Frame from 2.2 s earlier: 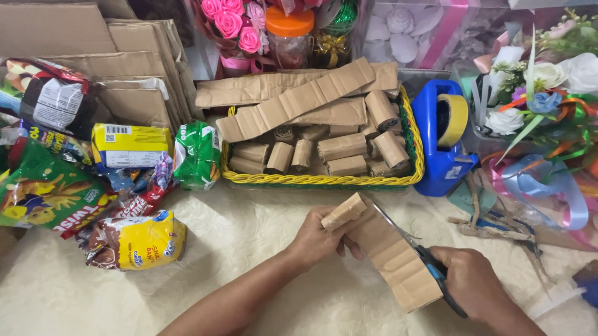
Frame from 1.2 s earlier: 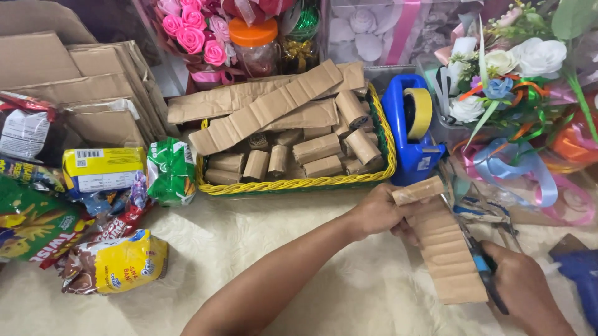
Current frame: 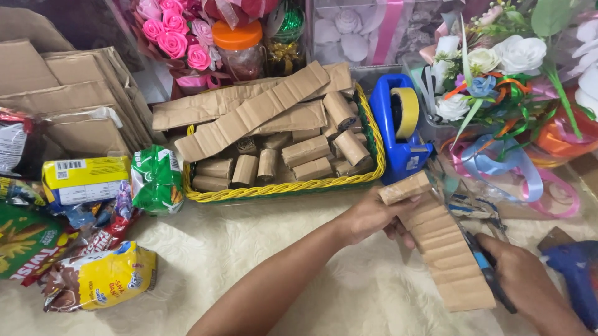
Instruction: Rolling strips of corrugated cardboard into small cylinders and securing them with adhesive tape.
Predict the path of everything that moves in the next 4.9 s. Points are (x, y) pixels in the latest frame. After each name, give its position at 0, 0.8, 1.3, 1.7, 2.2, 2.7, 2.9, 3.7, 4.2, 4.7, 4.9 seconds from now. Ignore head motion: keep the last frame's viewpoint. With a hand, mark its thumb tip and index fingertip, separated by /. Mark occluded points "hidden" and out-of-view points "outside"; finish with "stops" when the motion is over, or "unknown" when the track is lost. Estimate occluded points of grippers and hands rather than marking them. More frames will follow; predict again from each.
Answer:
corrugated cardboard strip: (439, 241) (444, 243) (404, 257) (337, 259) (322, 249) (320, 240) (320, 237) (308, 199) (299, 206) (303, 214) (303, 211)
blue-handled scissors: (471, 243) (475, 245) (488, 236) (339, 97) (276, 111) stops
left hand: (423, 199)/(426, 200) (418, 204)/(430, 199) (386, 221)/(393, 214) (306, 235)/(313, 232) (288, 223)/(297, 225) (282, 222)/(296, 224) (281, 221)/(295, 221) (306, 256)/(310, 229) (295, 235)/(291, 207) (292, 222)/(282, 212) (293, 222)/(268, 227)
right hand: (477, 268)/(468, 251) (478, 268)/(468, 261) (467, 243)/(483, 230) (321, 115)/(357, 107) (285, 123)/(297, 100) outside outside (314, 260)/(304, 250) (324, 245)/(317, 235) (328, 267)/(333, 260) (328, 268)/(331, 262)

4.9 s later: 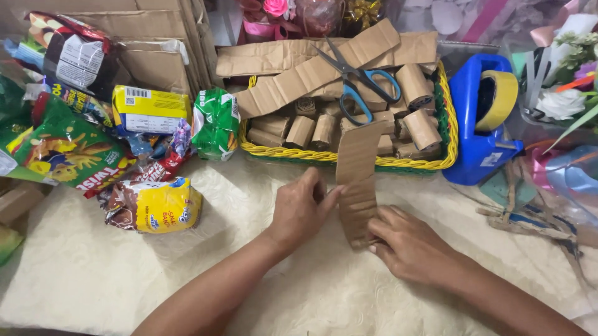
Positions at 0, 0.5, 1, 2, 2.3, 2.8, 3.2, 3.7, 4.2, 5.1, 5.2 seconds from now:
corrugated cardboard strip: (357, 185) (359, 183) (364, 179) (371, 179) (365, 180) (370, 180) (370, 180) (369, 189) (368, 185) (354, 204) (353, 205)
left hand: (346, 194)/(320, 193) (361, 242)/(362, 232) (358, 238)/(354, 233) (361, 226)/(359, 221) (363, 231)/(359, 229) (363, 227)/(360, 221) (361, 225)/(360, 220) (358, 235)/(352, 236) (364, 227)/(353, 222) (357, 240)/(361, 236) (355, 242)/(360, 239)
right hand: (370, 248)/(375, 242) (374, 241)/(375, 238) (377, 234)/(373, 233) (374, 231)/(381, 230) (374, 233)/(378, 234) (375, 233)/(379, 228) (373, 233)/(381, 231) (377, 238)/(383, 239) (382, 230)/(384, 228) (379, 244)/(382, 241) (377, 239)/(382, 242)

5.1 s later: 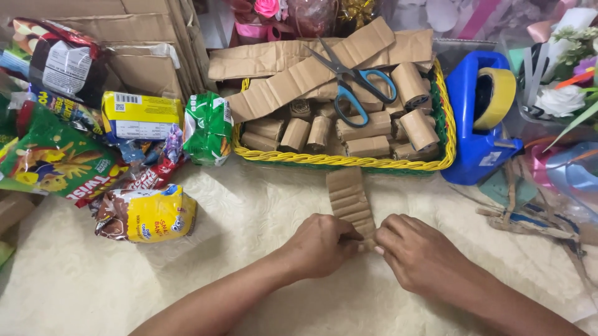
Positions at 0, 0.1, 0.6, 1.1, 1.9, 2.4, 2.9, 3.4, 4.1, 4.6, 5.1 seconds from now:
corrugated cardboard strip: (351, 207) (351, 208) (350, 201) (351, 208) (348, 215) (351, 207) (346, 195) (366, 207) (367, 217) (366, 232) (373, 221)
left hand: (355, 244)/(360, 239) (354, 246)/(358, 242) (355, 242)/(348, 239) (351, 232)/(348, 231) (342, 231)/(335, 236) (349, 229)/(345, 206) (347, 203)/(337, 188) (360, 221)/(359, 200) (368, 225)/(372, 223) (371, 249)/(364, 246) (372, 236)/(371, 211)
right hand: (378, 247)/(380, 245) (375, 242)/(381, 245) (371, 225)/(379, 228) (371, 236)/(376, 232) (367, 242)/(365, 222) (356, 209)/(348, 196) (352, 207)/(344, 177) (369, 208)/(374, 207) (380, 212)/(367, 174) (368, 245)/(360, 197) (371, 239)/(368, 188)

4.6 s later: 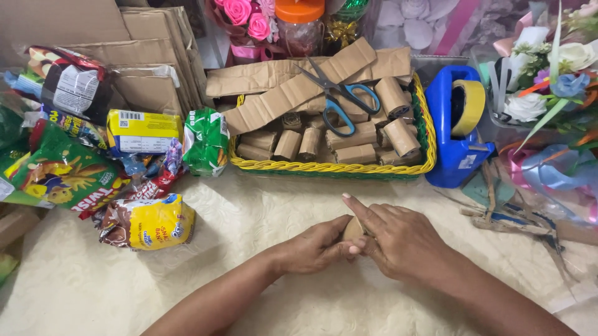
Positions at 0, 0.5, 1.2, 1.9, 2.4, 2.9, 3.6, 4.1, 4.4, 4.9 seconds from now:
corrugated cardboard strip: (353, 231) (359, 221) (384, 177) (403, 150) (416, 132) (418, 158) (416, 161) stops
left hand: (358, 246)/(353, 246) (359, 234)/(358, 212) (383, 193)/(376, 176) outside (421, 148)/(409, 132) (422, 170)/(413, 162) stops
right hand: (356, 243)/(347, 198) (358, 238)/(353, 190) (420, 194)/(398, 157) unknown

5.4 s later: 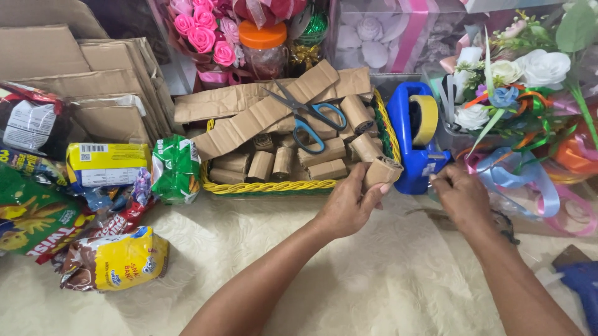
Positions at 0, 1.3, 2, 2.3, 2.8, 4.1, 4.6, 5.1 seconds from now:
corrugated cardboard strip: (382, 174) (383, 182) (379, 175) (379, 177) (385, 182) (392, 202) stops
bunch of cardboard and blue scraps: (472, 217) (472, 217) (472, 217) (472, 217) (472, 217) (457, 217) (464, 235) (470, 239)
left hand: (387, 185)/(378, 174) (389, 198)/(384, 186) (377, 189)/(371, 178) (381, 189)/(372, 178) (390, 192)/(386, 185) (401, 204)/(397, 211) (399, 201)/(394, 211) (399, 211)/(387, 203)
right hand: (432, 177)/(438, 189) (405, 190)/(409, 190) (394, 182)/(402, 189) (394, 176)/(402, 188) (402, 178)/(420, 168) (457, 190)/(458, 184) (449, 205)/(460, 191) (464, 160)/(459, 158)

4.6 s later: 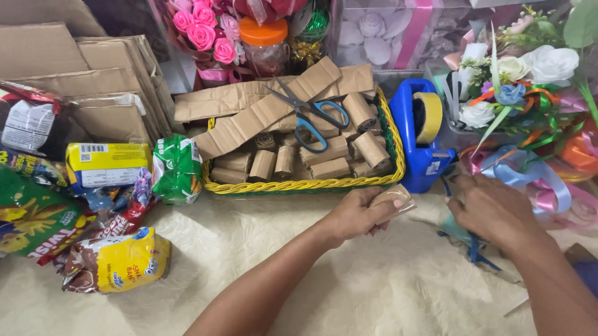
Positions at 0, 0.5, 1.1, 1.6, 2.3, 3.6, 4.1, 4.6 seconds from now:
corrugated cardboard strip: (393, 202) (391, 205) (387, 216) stops
left hand: (402, 200)/(397, 210) (402, 210)/(389, 202) (383, 234)/(384, 195) (412, 204)/(400, 181) (442, 154)/(447, 146) (449, 154)/(442, 155) (443, 165)/(435, 148) (441, 162)/(439, 159)
right hand: (452, 203)/(462, 189) (467, 158)/(462, 156) (437, 142)/(441, 155) (442, 142)/(441, 145) (448, 139)/(442, 140) (451, 137)/(443, 139) stops

